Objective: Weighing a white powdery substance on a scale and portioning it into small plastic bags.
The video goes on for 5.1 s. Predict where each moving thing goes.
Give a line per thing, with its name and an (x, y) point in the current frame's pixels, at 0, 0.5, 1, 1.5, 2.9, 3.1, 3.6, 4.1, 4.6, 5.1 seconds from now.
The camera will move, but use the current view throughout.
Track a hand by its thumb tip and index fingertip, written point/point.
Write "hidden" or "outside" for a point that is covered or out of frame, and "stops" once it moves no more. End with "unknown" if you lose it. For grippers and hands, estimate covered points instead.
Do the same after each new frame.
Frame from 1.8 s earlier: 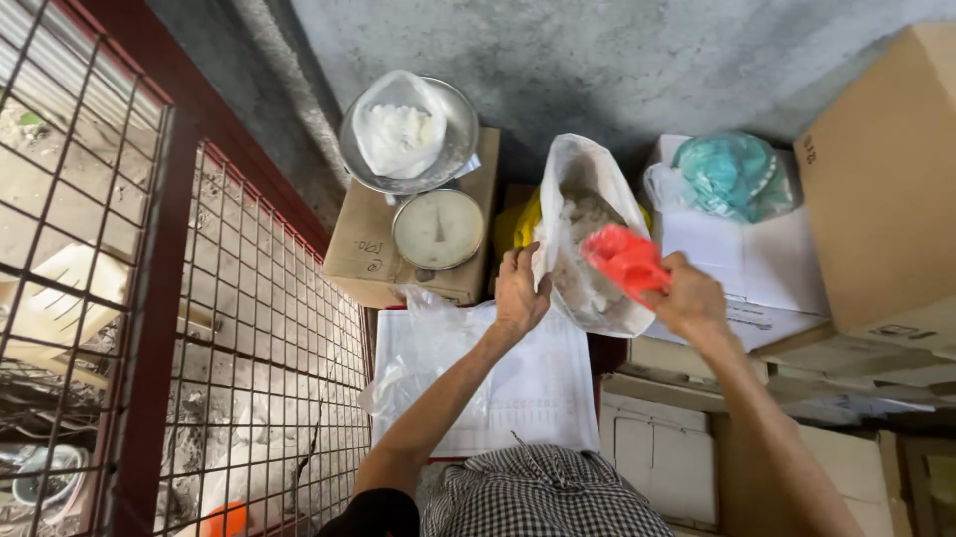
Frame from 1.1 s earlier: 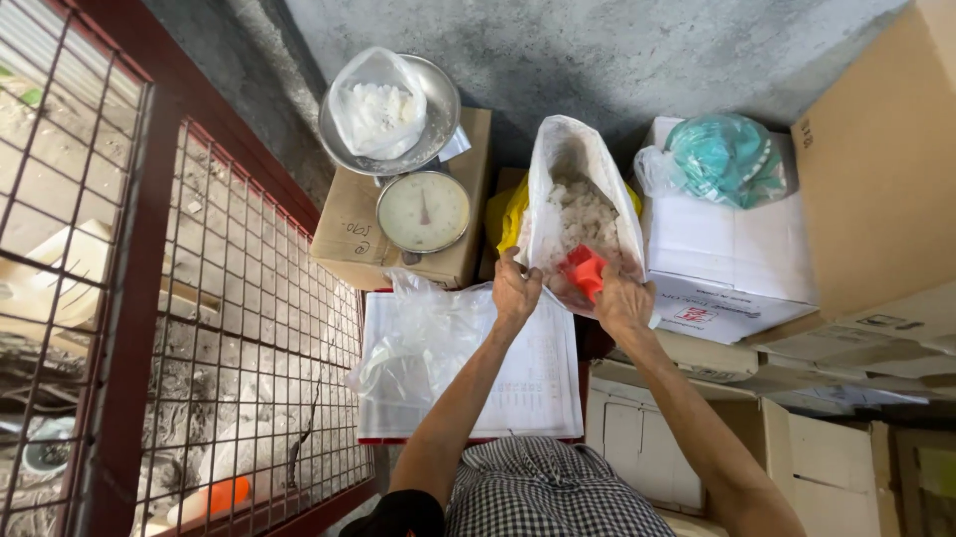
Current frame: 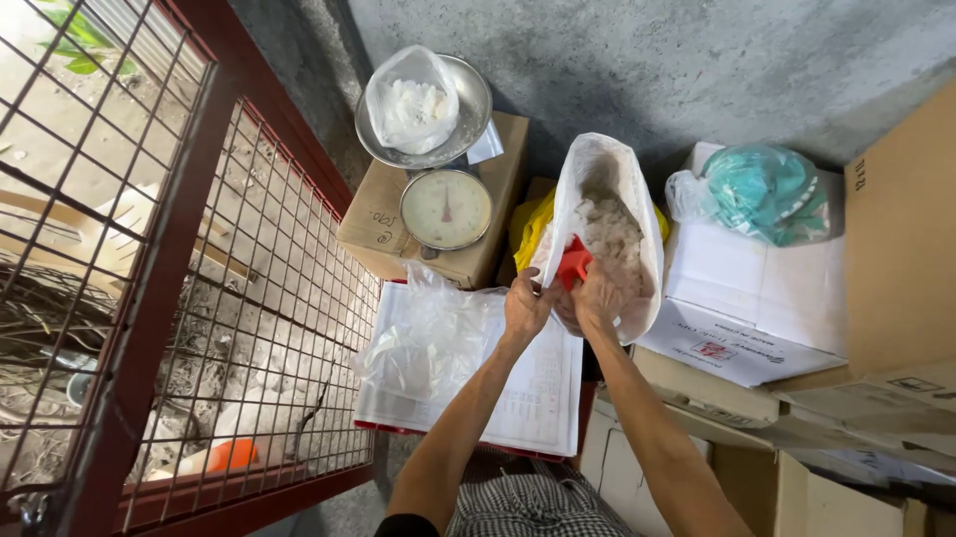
red plastic scoop: (574, 263) (590, 267) (587, 273) (580, 259) (609, 247) (614, 231) (521, 153) (426, 90) (391, 81) (370, 56)
left hand: (553, 289)/(534, 273) (538, 284)/(527, 264) (539, 289)/(529, 266) (537, 286)/(527, 263) (544, 247)/(521, 217) (518, 228)/(505, 190) (362, 111)/(337, 93) (376, 85)/(378, 84) stops
right hand: (578, 283)/(592, 266) (592, 289)/(610, 282) (599, 291)/(609, 265) (583, 279)/(610, 260) (614, 274)/(635, 271) (624, 257)/(647, 256) (549, 165)/(566, 158) (451, 100)/(468, 74) (403, 62)/(409, 70) (395, 54)/(398, 60)

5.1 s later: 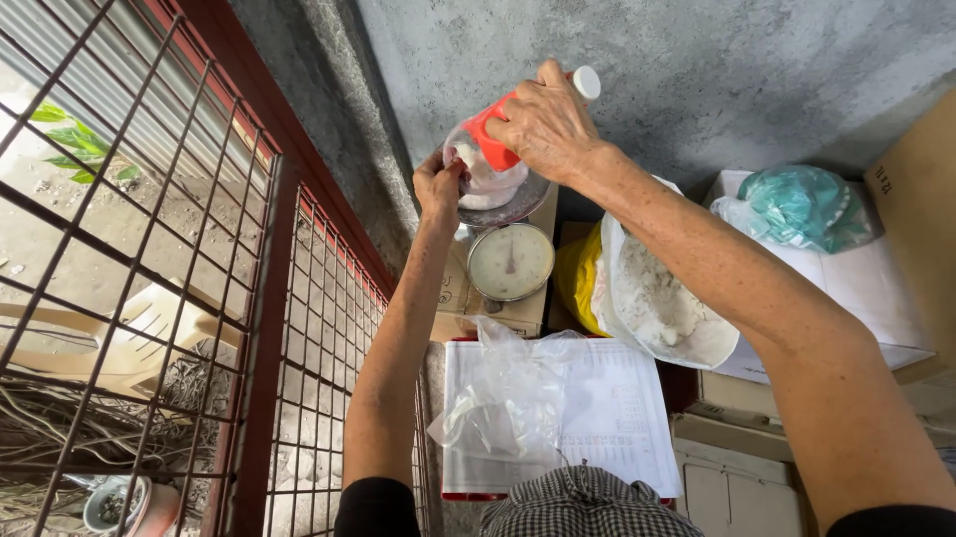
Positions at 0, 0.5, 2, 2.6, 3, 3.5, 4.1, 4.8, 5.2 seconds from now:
red plastic scoop: (497, 134) (507, 152) (685, 218) (665, 313) stops
small plastic bag of white powder: (484, 172) (480, 172) (489, 177) (489, 177) (489, 177) (489, 177) (489, 177) (492, 161) (494, 144)
left hand: (458, 158)/(460, 152) (451, 162)/(455, 157) (464, 185)/(444, 162) (648, 273)/(659, 274) (654, 280)/(663, 281) (619, 266)/(605, 229) (483, 204)/(426, 153) (452, 162)/(453, 147) (452, 115)/(443, 108)
right hand: (510, 130)/(511, 135) (516, 140)/(522, 149) (709, 233)/(723, 231) (770, 222)/(768, 202) (712, 282)/(678, 270) (640, 210)/(642, 195) (497, 155)/(518, 118) (519, 93)/(516, 93) (515, 54)/(519, 59)

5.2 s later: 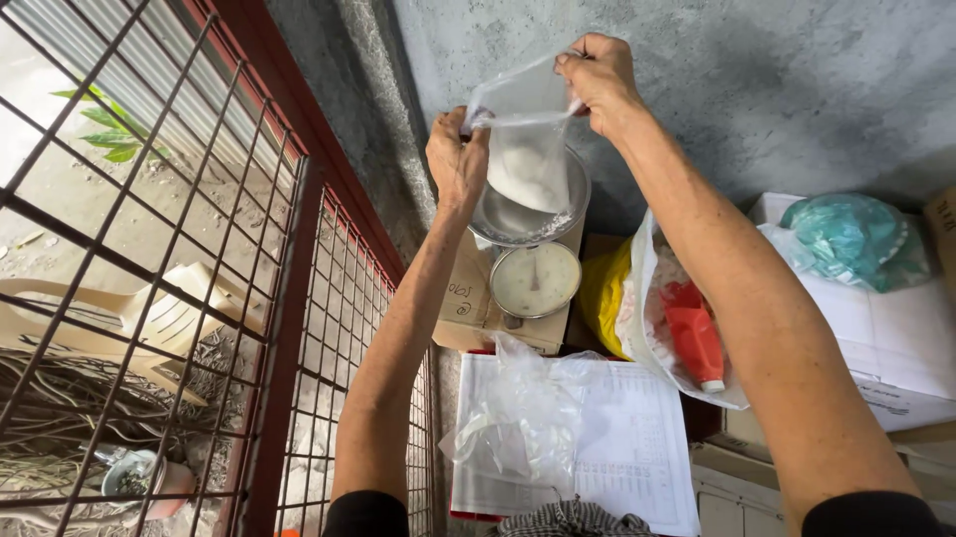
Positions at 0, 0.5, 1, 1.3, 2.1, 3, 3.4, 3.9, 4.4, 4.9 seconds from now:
small plastic bag of white powder: (526, 154) (528, 159) (516, 163) (518, 167) (529, 177) (539, 182) (538, 191) (537, 197) (536, 178) (612, 315)
left hand: (483, 120)/(474, 111) (516, 124)/(497, 107) (498, 102)/(491, 108) (509, 103)/(501, 112) (532, 114)/(528, 110) (549, 170)/(550, 177) (543, 170)/(540, 189) (532, 192)/(529, 174) (543, 166)/(535, 156) (617, 300)/(607, 283)
right hand: (557, 58)/(561, 64) (538, 54)/(535, 49) (559, 92)/(565, 45) (524, 220)/(530, 164) (509, 195)/(528, 171) (525, 110)/(534, 88) outside/(604, 5) (568, 176)/(570, 175) (592, 105)/(594, 101) (707, 244)/(712, 234)

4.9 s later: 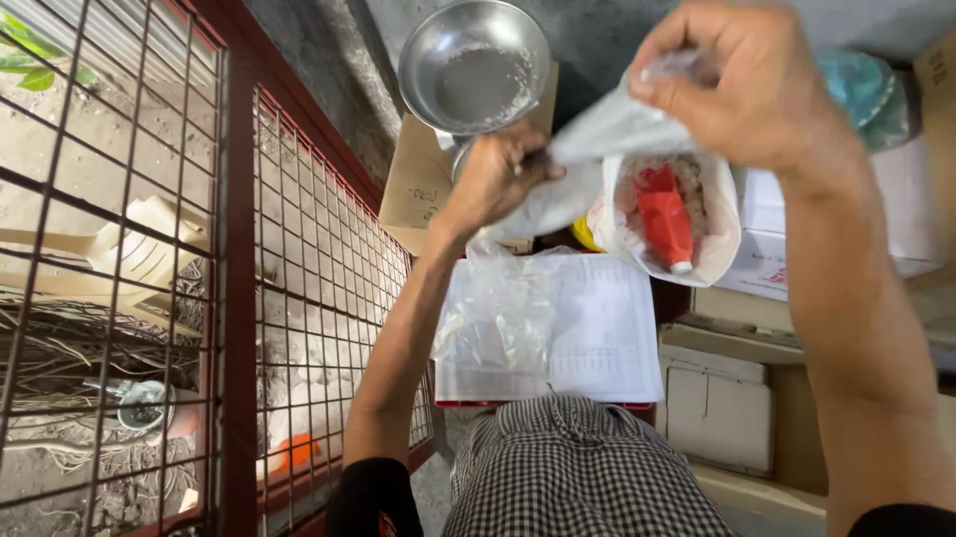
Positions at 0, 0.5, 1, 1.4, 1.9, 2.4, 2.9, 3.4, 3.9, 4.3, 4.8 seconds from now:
small plastic bag of white powder: (553, 186) (578, 286) (584, 299) (576, 299) (571, 307) (575, 298) (602, 282) (706, 296) (598, 309) (592, 315) (571, 302)
left hand: (561, 173)/(550, 156) (581, 285)/(572, 268) (579, 286)/(563, 279) (582, 294)/(564, 284) (575, 295)/(570, 283) (575, 297)/(568, 285) (598, 277)/(588, 262) (678, 272)/(671, 265) (595, 290)/(585, 289) (573, 295)/(578, 297) (564, 303)/(567, 300)
right hand: (638, 85)/(644, 74) (781, 148)/(786, 153) (632, 293)/(645, 279) (738, 236)/(745, 232) (610, 278)/(595, 260) (624, 236)/(628, 252) (676, 239)/(669, 247) (614, 301)/(606, 311) (628, 304)/(633, 303) (592, 272)/(592, 287) (580, 316)/(578, 303)

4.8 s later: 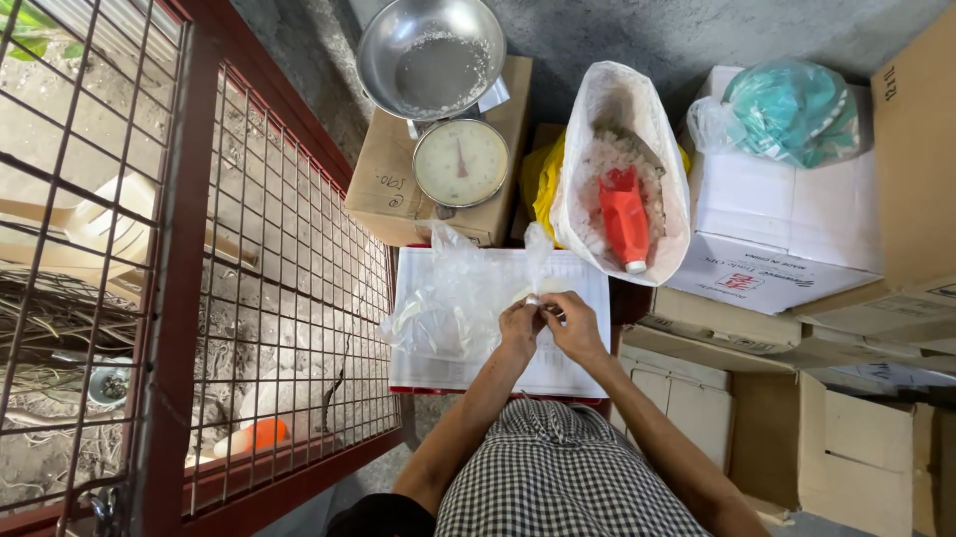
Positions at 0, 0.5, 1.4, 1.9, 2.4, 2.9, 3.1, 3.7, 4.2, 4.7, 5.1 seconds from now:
small plastic bag of white powder: (538, 298) (542, 303) (539, 301) (538, 292) (532, 297) (539, 298) (541, 298) (551, 291) (549, 297) (546, 301) (559, 291)
empty clear plastic bag: hidden hidden hidden hidden hidden hidden hidden hidden (456, 281) (452, 253) (463, 265)
left hand: (534, 300)/(537, 297) (545, 300)/(549, 298) (545, 302)/(548, 300) (551, 303)/(554, 299) (538, 302)/(542, 306) (549, 305)/(550, 295) (556, 305)/(548, 294) (518, 309)/(517, 282) (473, 277)/(474, 272) (419, 236)/(427, 239) (428, 239)/(437, 232)
right hand: (542, 312)/(541, 298) (550, 309)/(556, 302) (555, 302)/(557, 296) (554, 297)/(557, 297) (548, 313)/(549, 304) (553, 299)/(556, 293) (552, 291)/(556, 285) (578, 283)/(581, 277) (574, 281)/(576, 274) (565, 311)/(570, 297) (580, 298)/(580, 305)

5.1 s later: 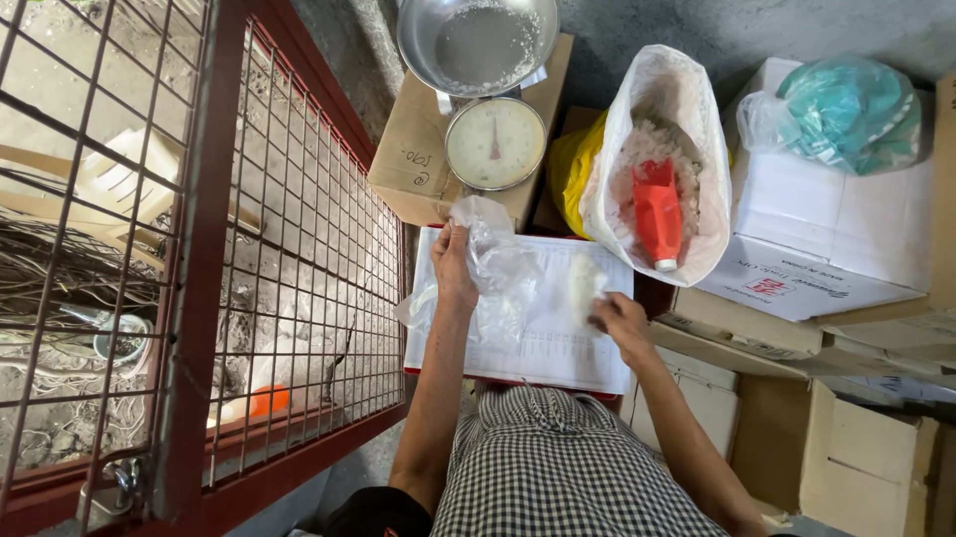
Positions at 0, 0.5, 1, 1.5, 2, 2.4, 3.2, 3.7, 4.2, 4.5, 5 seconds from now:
small plastic bag of white powder: (584, 286) (583, 316) stops
empty clear plastic bag: (493, 254) (526, 268) (541, 271) (616, 253) (654, 297) (663, 309) (586, 258) (590, 268) (569, 255) (590, 268) (576, 266)
left hand: (459, 224)/(469, 218) (486, 242)/(501, 235) (482, 240)/(486, 241) (549, 259)/(557, 258) (655, 295)/(668, 273) (672, 300)/(674, 285) (552, 251)/(547, 253) (534, 241)/(546, 245) (532, 223)/(534, 223) (552, 254)/(566, 246) (546, 229)/(553, 216)
right hand: (605, 296)/(603, 303) (601, 246)/(564, 244) (588, 241)/(586, 243) (676, 232)/(683, 231) (684, 296)/(696, 280) (683, 308)/(701, 292) (627, 258)/(620, 256) (662, 244)/(641, 237) (590, 284)/(593, 278) (660, 245)/(633, 239) (604, 275)/(606, 284)

